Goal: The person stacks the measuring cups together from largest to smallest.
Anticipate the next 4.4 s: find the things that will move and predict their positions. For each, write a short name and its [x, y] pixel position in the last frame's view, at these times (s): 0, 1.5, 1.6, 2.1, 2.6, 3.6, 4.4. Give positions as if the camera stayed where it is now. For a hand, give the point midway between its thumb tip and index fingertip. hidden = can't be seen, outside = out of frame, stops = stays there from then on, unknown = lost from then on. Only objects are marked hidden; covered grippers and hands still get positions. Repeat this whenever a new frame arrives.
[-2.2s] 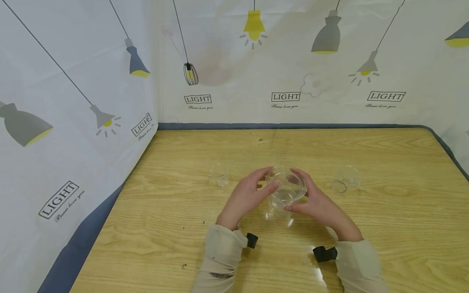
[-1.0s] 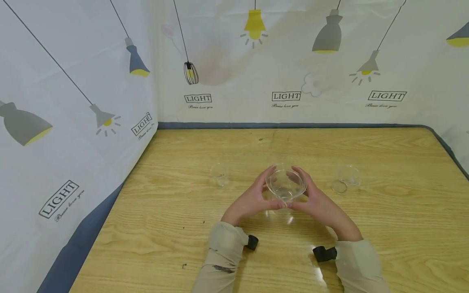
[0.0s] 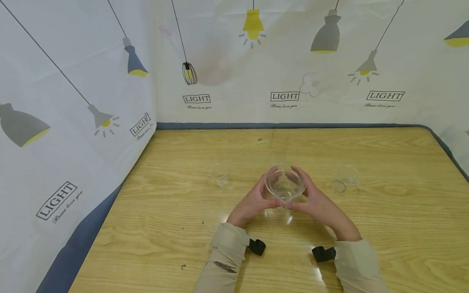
right hand: [287, 183] [303, 174] [308, 172] [339, 164] [346, 164] [342, 168] [343, 171]

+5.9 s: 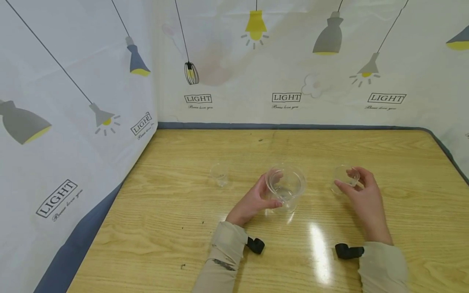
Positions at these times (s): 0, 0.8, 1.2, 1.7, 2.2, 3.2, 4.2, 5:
small clear measuring cup: [344, 179] [343, 173] [340, 170] [335, 168] [329, 168] [307, 173] [299, 174] [291, 177]
right hand: [342, 172] [339, 165] [336, 163] [329, 162] [322, 163] [302, 167] [294, 171] [287, 173]

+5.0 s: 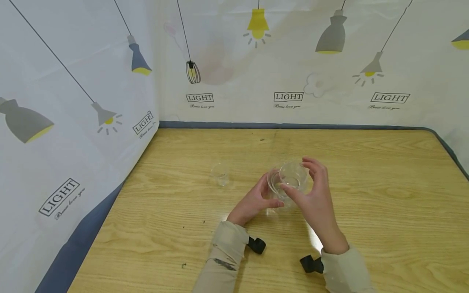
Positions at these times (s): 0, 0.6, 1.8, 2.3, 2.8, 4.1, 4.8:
small clear measuring cup: [293, 177] [291, 179] [289, 181] [289, 182] stops
right hand: [289, 173] [288, 175] [285, 177] [286, 178] [286, 178] [286, 179] [284, 182]

